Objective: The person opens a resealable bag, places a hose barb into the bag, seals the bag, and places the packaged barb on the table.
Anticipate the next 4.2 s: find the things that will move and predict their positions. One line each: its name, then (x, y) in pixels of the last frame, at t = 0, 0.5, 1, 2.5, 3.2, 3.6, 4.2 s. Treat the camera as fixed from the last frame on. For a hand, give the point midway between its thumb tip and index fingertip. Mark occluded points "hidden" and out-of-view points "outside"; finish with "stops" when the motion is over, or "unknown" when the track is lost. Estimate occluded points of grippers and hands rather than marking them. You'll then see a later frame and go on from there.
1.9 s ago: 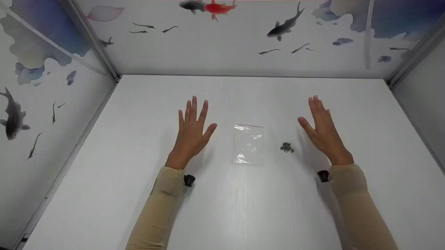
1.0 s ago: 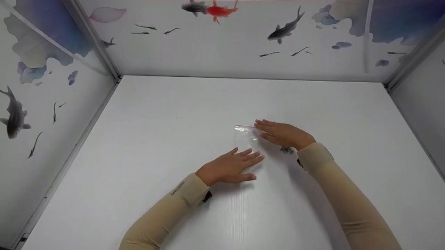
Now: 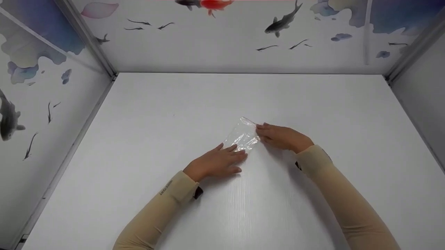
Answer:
clear resealable plastic bag: (243, 137) (238, 133) (236, 133) (230, 133) stops
right hand: (261, 134) (263, 140) (259, 147) (264, 131) (261, 130) (260, 130) (254, 132)

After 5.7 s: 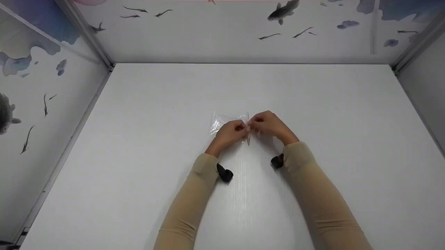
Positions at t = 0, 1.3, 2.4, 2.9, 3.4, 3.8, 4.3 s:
clear resealable plastic bag: (231, 126) (230, 126) (231, 125) (236, 126) (240, 127) (242, 129) (242, 131)
left hand: (251, 132) (249, 132) (249, 127) (246, 125) (242, 124) (240, 125) (240, 130)
right hand: (252, 126) (251, 125) (254, 123) (256, 124) (260, 125) (263, 126) (264, 128)

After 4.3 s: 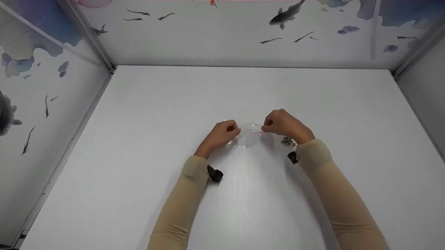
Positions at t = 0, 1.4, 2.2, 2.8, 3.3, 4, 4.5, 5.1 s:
left hand: (241, 133) (238, 132) (240, 131) (240, 137) (240, 131) (248, 128) stops
right hand: (266, 131) (262, 130) (254, 132) (264, 133) (259, 132) (257, 133) stops

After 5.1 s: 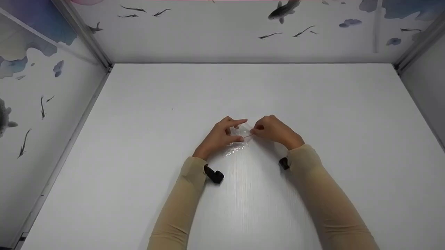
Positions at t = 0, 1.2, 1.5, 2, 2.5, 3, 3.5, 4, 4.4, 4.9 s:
small metal hose barb: hidden hidden hidden (295, 142) (295, 142) (295, 143) (294, 142) (292, 141) (289, 138) (277, 132)
right hand: (255, 134) (257, 135) (264, 131) (285, 132) (297, 138) (299, 145) (297, 145) (297, 145) (293, 140) (281, 135)

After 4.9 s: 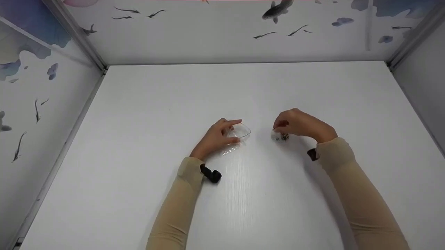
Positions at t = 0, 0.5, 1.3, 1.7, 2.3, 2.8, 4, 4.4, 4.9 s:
small metal hose barb: (273, 130) (258, 126) (244, 128) (243, 127) (240, 130) stops
right hand: (278, 133) (263, 129) (248, 131) (248, 131) (257, 132) (270, 135) (279, 140) stops

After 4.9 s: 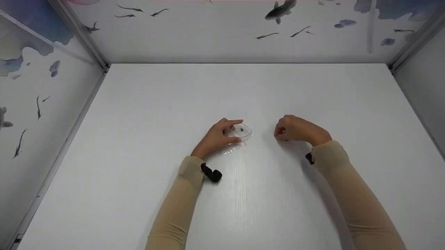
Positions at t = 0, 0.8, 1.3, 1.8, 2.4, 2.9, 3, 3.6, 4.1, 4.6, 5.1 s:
small metal hose barb: (275, 137) (265, 128) (253, 126) (245, 127) (242, 128) stops
right hand: (280, 139) (269, 131) (257, 129) (249, 130) (253, 130) (269, 131) (273, 131) (289, 134) stops

